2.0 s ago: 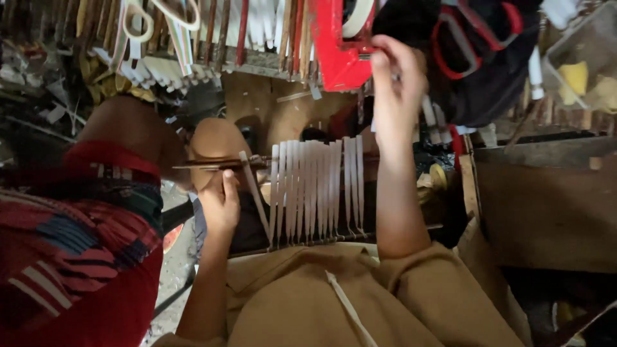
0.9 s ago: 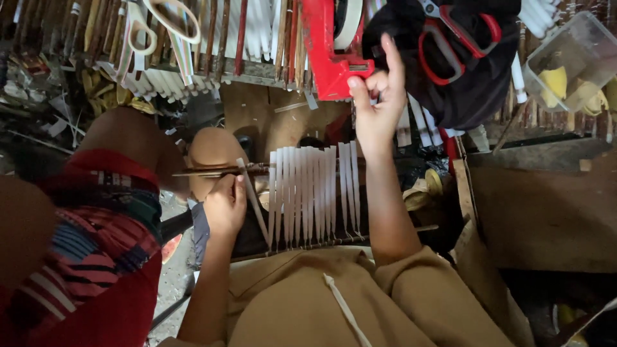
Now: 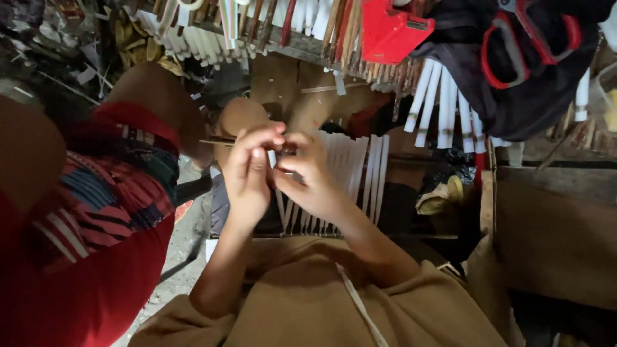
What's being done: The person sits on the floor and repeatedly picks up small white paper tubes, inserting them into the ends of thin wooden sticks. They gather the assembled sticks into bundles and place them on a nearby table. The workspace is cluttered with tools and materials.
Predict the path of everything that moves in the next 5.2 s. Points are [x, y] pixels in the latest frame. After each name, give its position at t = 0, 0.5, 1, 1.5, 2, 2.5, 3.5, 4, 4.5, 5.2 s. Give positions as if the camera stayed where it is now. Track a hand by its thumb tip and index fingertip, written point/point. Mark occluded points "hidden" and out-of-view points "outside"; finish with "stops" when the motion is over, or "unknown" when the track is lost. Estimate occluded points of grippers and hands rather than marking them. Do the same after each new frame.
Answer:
white candle-like tube: [300, 176] [299, 172] [298, 167] [299, 180] [287, 190] [281, 183] stops
white candle-like tube: hidden hidden hidden hidden hidden hidden [317, 171] [315, 172] [300, 184] [309, 183]
left hand: [255, 141]/[273, 124] [290, 156]/[295, 153] [300, 166]/[303, 137] [311, 165]/[298, 146] [296, 180]/[292, 165] [249, 152]/[250, 137] [320, 172]/[313, 144] [317, 167]/[319, 154] [316, 170]/[310, 152] [245, 162]/[252, 181]
right hand: [268, 175]/[278, 183] [312, 143]/[314, 147] [324, 144]/[332, 146] [302, 154]/[310, 146] [293, 166]/[303, 166] [265, 171]/[292, 103] [350, 136]/[348, 136] [319, 147]/[323, 139] [311, 154]/[314, 147] [432, 29]/[438, 13]

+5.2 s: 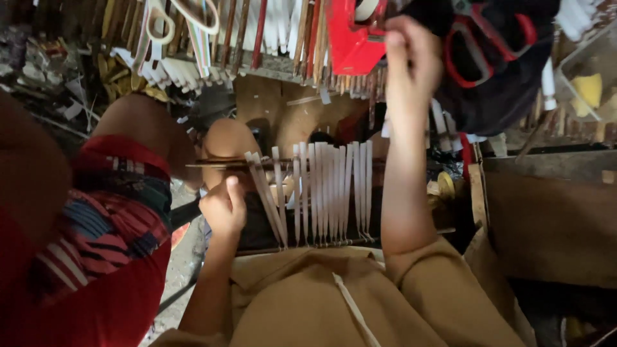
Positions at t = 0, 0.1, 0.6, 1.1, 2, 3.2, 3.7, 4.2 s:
white candle-like tube: [305, 193] [305, 193] [305, 193] [305, 193] hidden [296, 198] [296, 207] [276, 207]
left hand: [232, 181]/[241, 199] [234, 181]/[242, 196] [214, 181]/[221, 176] [228, 174]/[233, 168] [253, 166]/[271, 161] [309, 180]/[300, 164] [297, 180]/[307, 160] [244, 158]/[242, 130]
right hand: [392, 40]/[396, 25] [376, 20]/[374, 30] [390, 34]/[393, 50] [378, 49]/[431, 17] [282, 176]/[285, 170] [302, 168]/[316, 166] [288, 189]/[301, 155] [259, 190]/[264, 137]

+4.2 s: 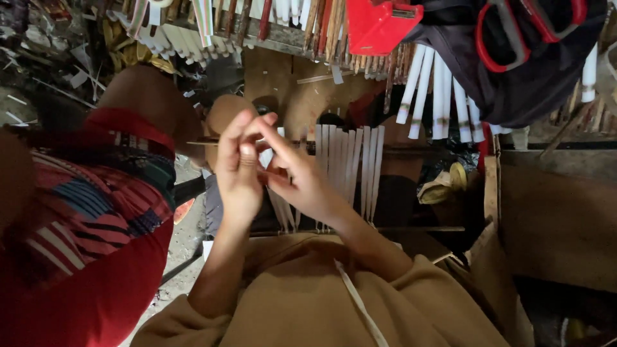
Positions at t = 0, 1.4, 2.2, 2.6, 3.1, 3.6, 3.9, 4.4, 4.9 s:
white candle-like tube: [278, 193] [292, 160] stops
white candle-like tube: hidden [329, 184] [328, 192] [311, 191] stops
left hand: [245, 140]/[245, 109] [335, 165]/[326, 151] [320, 171]/[333, 152] [244, 155]/[262, 165] [241, 155]/[247, 154] [245, 154]/[251, 151] [255, 148]/[248, 138] [262, 139]/[280, 126] [323, 174]/[326, 166]
right hand: [261, 175]/[267, 118] [329, 151]/[329, 151] [318, 171]/[318, 139] [415, 17]/outside [402, 32]/[410, 62] [404, 5]/outside [331, 110]/[338, 98] [268, 167]/[285, 175] [363, 137]/[360, 147]

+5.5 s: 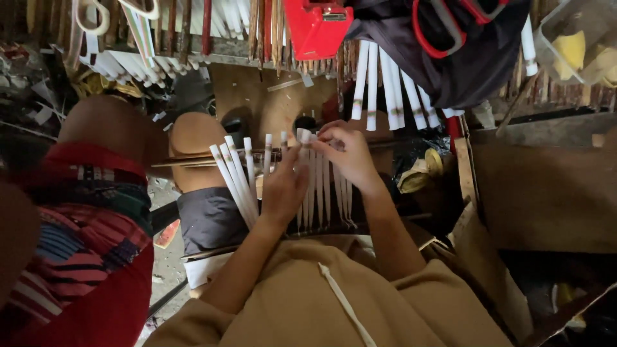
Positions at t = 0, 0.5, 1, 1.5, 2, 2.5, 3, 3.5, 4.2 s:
white candle-like tube: [302, 173] [279, 191] [275, 197] [226, 203] [231, 171] stops
white candle-like tube: hidden hidden hidden hidden hidden [297, 165] [294, 185] [282, 193] [277, 190]
left hand: [303, 168]/[301, 148] [297, 170]/[288, 155] [273, 168]/[278, 147] [207, 160]/[213, 137] [260, 157]/[270, 159] [304, 170]/[298, 141] [311, 167]/[299, 152] [296, 174]/[298, 162] [281, 164]/[281, 160]
right hand: [312, 143]/[315, 139] [290, 156]/[300, 153] [257, 180]/[270, 101] [230, 188]/[222, 134] [286, 150]/[284, 151] [322, 143]/[323, 135] [299, 156]/[300, 152] [290, 169]/[289, 149] outside/[315, 15]

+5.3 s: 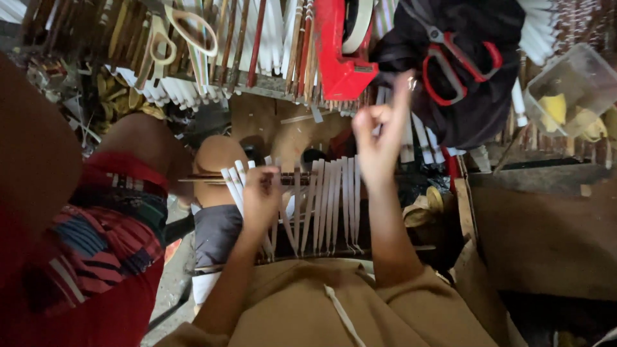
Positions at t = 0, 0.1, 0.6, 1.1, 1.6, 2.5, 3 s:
white candle-like tube: [284, 212] [287, 206] [300, 203] [307, 172] [307, 172] [307, 172] hidden
white candle-like tube: hidden hidden hidden [322, 201] [327, 197] [307, 211] [304, 210]
left hand: [279, 181]/[279, 170] [267, 172]/[271, 159] [259, 164]/[274, 154] [317, 203]/[317, 192] [312, 200]/[330, 166] [323, 200]/[315, 186] [288, 177]/[290, 167]
right hand: [357, 111]/[390, 87] [316, 164]/[311, 150] [274, 192]/[289, 203] [352, 166]/[345, 174] [346, 173]/[353, 172] [317, 180]/[324, 182] [284, 195]/[304, 130]

